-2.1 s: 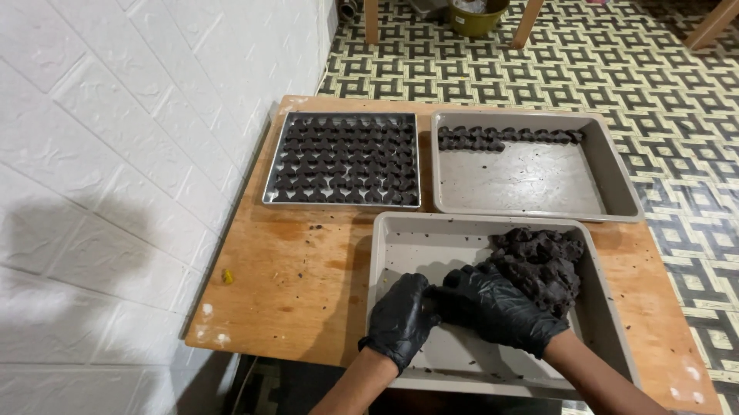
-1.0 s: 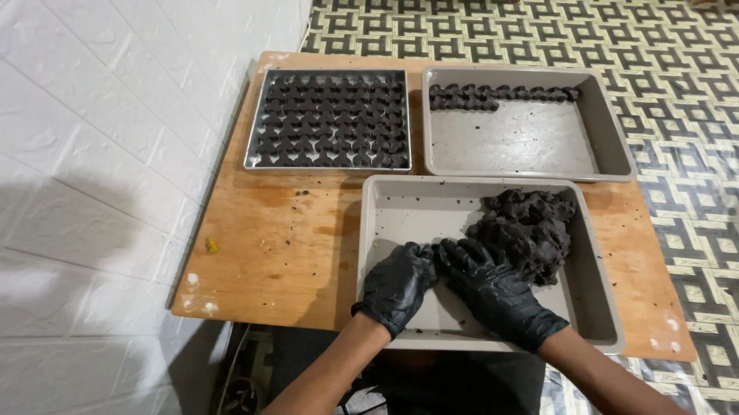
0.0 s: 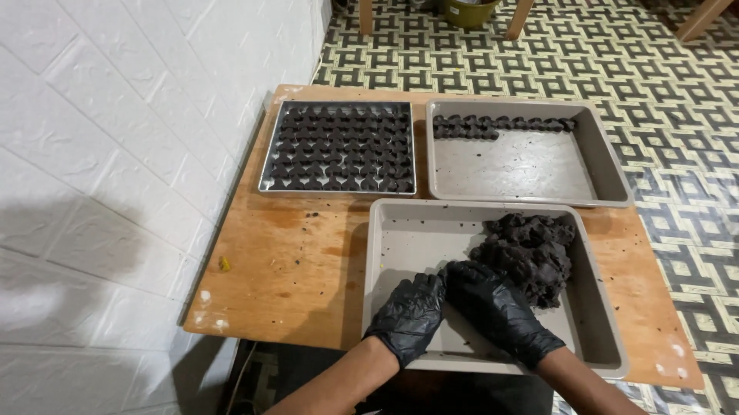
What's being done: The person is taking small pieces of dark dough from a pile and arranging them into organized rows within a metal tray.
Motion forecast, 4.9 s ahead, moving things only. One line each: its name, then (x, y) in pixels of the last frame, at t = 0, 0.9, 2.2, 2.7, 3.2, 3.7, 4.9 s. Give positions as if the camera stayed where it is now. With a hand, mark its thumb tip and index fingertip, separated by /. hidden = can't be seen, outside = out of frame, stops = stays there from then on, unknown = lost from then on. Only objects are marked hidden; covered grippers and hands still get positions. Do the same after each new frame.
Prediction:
left hand: (431, 304)/(441, 274) (439, 301)/(427, 270) (434, 299)/(428, 263) (437, 301)/(428, 272) (437, 299)/(431, 279) (436, 293)/(430, 284) (438, 304)/(429, 299)
right hand: (449, 298)/(441, 276) (455, 314)/(435, 280) (453, 311)/(440, 274) (452, 310)/(446, 269) (459, 303)/(452, 269) (453, 302)/(444, 281) (443, 307)/(428, 278)

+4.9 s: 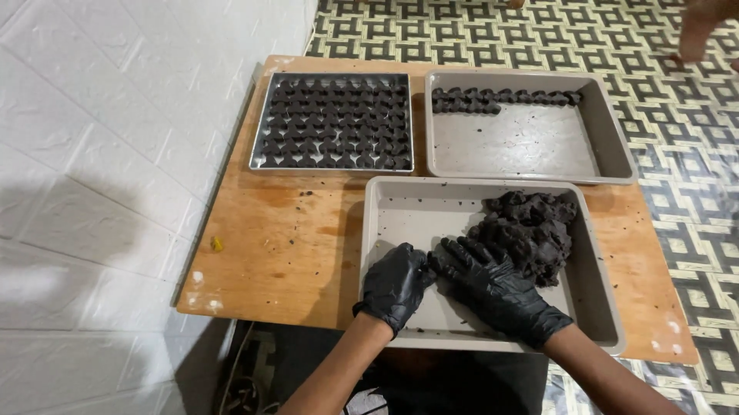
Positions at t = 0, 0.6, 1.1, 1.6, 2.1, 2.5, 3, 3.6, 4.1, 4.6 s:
left hand: (436, 282)/(426, 277) (430, 275)/(414, 242) (427, 275)/(408, 224) (431, 279)/(415, 235) (434, 274)/(416, 234) (436, 274)/(418, 237) (433, 273)/(419, 238) (441, 276)/(437, 263) (437, 270)/(430, 267) (427, 273)/(422, 264)
right hand: (441, 285)/(425, 256) (438, 276)/(430, 244) (430, 278)/(425, 268) (447, 295)/(429, 262) (446, 299)/(438, 254) (452, 284)/(446, 248) (449, 299)/(438, 257) (453, 298)/(445, 258) (451, 297)/(439, 258) (445, 296)/(430, 267)

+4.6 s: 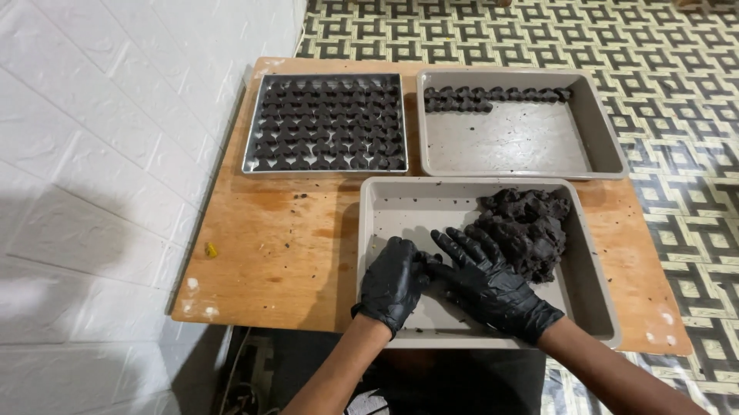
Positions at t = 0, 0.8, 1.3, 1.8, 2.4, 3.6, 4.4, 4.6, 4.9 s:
small metal cookie cutter: (424, 265) hidden hidden hidden hidden hidden (436, 252) (435, 253) (430, 259)
small dark dough piece: (425, 262) hidden hidden hidden hidden hidden (430, 243) (428, 243) (421, 254)
left hand: (422, 273)/(417, 265) (422, 270)/(425, 260) (417, 267)/(423, 263) (417, 266)/(421, 258) (421, 264)/(421, 252) (426, 265)/(420, 245) (442, 261)/(431, 245) (431, 249)/(426, 246) (425, 250)/(422, 246)
right hand: (441, 296)/(425, 267) (438, 271)/(427, 270) (427, 274)/(424, 245) (426, 272)/(420, 253) (432, 275)/(423, 242) (432, 268)/(424, 244) (439, 264)/(431, 244) (436, 260)/(429, 247) (428, 264)/(422, 251)

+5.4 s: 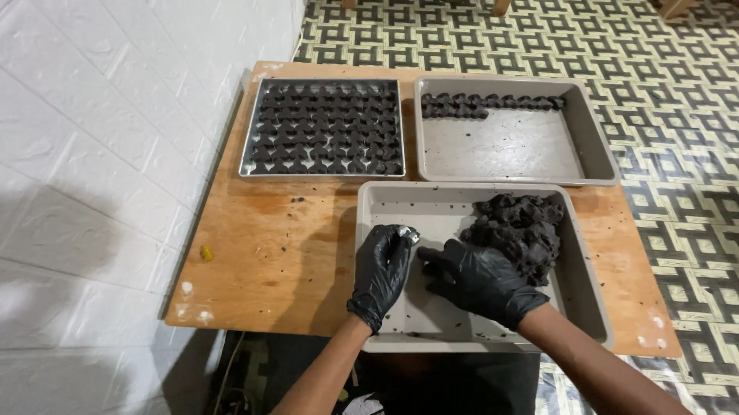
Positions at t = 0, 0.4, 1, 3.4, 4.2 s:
small metal cookie cutter: (409, 235) (413, 237) (412, 237) hidden (431, 264)
small dark dough piece: (431, 269) (432, 263) (433, 256) (493, 113) (493, 113)
right hand: (426, 279)/(428, 257) (424, 278)/(425, 261) (427, 264)/(430, 246) (501, 115)/(498, 97) (463, 231)/(465, 259)

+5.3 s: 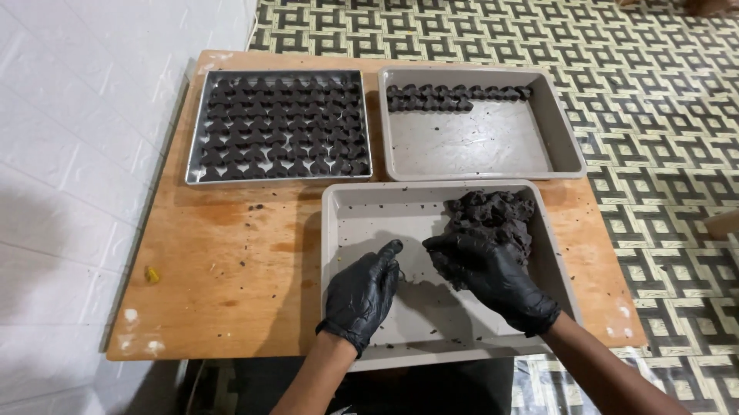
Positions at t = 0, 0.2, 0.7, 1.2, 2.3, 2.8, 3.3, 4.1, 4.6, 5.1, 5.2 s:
small dark dough piece: (439, 256) (431, 276) (423, 282) (417, 282) (417, 265) (401, 269) (399, 275) stops
left hand: (397, 271)/(395, 249) (393, 277)/(397, 255) (393, 280)/(396, 254) (399, 289)/(393, 255) (401, 285)/(398, 269) (405, 284)/(396, 270) (405, 279)/(396, 269) (397, 282)/(391, 264) (399, 279)/(394, 255) (401, 280)/(395, 270) (399, 280)/(393, 272)
right hand: (439, 265)/(425, 244) (439, 269)/(419, 267) (424, 287)/(415, 275) (426, 286)/(407, 273) (412, 260)/(406, 249) (394, 278)/(393, 261) (404, 263)/(403, 254) (410, 288)/(400, 270) (411, 296)/(399, 270) (409, 288)/(396, 270) (406, 288)/(396, 275)

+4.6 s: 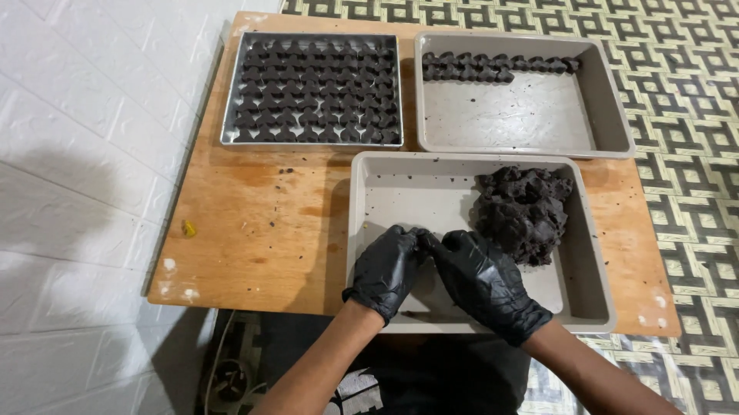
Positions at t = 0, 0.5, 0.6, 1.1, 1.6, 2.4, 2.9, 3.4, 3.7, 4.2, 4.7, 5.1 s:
left hand: (425, 250)/(421, 226) (427, 251)/(421, 241) (426, 251)/(419, 243) (421, 252)/(417, 248) (414, 257)/(417, 222) (434, 247)/(422, 239) (418, 244)/(417, 235) (420, 252)/(413, 247) stops
right hand: (438, 266)/(427, 240) (436, 257)/(424, 238) (433, 257)/(423, 245) (449, 249)/(428, 228) (452, 240)/(449, 219) (426, 260)/(425, 242) (462, 261)/(454, 245) (429, 253)/(418, 245) (423, 249)/(414, 246) (463, 246)/(457, 236) (451, 266)/(434, 243) (448, 267)/(431, 244)

